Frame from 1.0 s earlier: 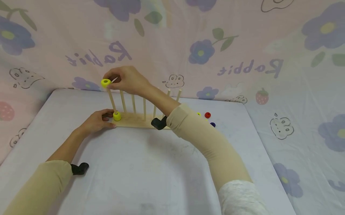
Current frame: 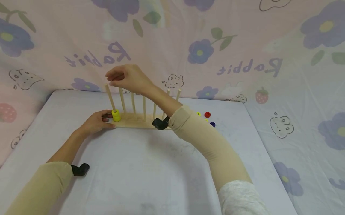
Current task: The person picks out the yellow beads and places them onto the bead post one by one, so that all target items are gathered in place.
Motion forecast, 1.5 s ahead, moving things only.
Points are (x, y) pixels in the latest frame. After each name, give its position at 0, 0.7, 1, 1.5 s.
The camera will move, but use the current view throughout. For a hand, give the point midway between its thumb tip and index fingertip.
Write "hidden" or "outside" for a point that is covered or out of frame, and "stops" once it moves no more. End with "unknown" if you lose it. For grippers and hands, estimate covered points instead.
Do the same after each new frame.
right hand: (108, 80) (129, 74) (139, 73) (156, 73)

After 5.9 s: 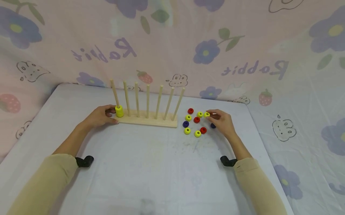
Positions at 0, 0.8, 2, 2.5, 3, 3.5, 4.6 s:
yellow bead: (207, 115) (200, 100) (184, 79) (169, 74) (151, 72) (134, 71) (113, 75)
right hand: (209, 115) (202, 101) (185, 80) (170, 75) (151, 72) (133, 71) (113, 75)

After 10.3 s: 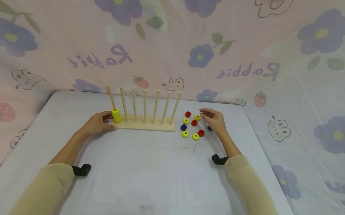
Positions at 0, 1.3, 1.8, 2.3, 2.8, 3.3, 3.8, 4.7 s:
yellow bead: (197, 118) (196, 117) (195, 118) (196, 116) (198, 113) (199, 109) (200, 103) (190, 91)
right hand: (202, 112) (198, 116) (197, 117) (197, 116) (199, 113) (200, 109) (201, 103) (192, 90)

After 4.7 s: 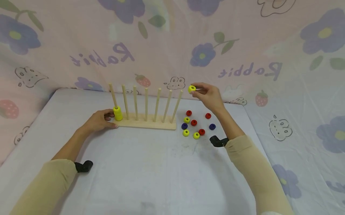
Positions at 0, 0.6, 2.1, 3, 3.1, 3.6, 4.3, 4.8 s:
yellow bead: (192, 89) (180, 80) (143, 72) (124, 75) (123, 74) (118, 78) (123, 96) (123, 96)
right hand: (193, 89) (180, 80) (136, 74) (114, 76) (113, 77) (109, 82) (111, 84) (118, 76)

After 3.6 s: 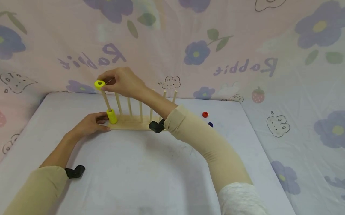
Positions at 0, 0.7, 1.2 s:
yellow bead: (100, 84) (106, 103) (106, 103)
right hand: (99, 85) (101, 86) (108, 78)

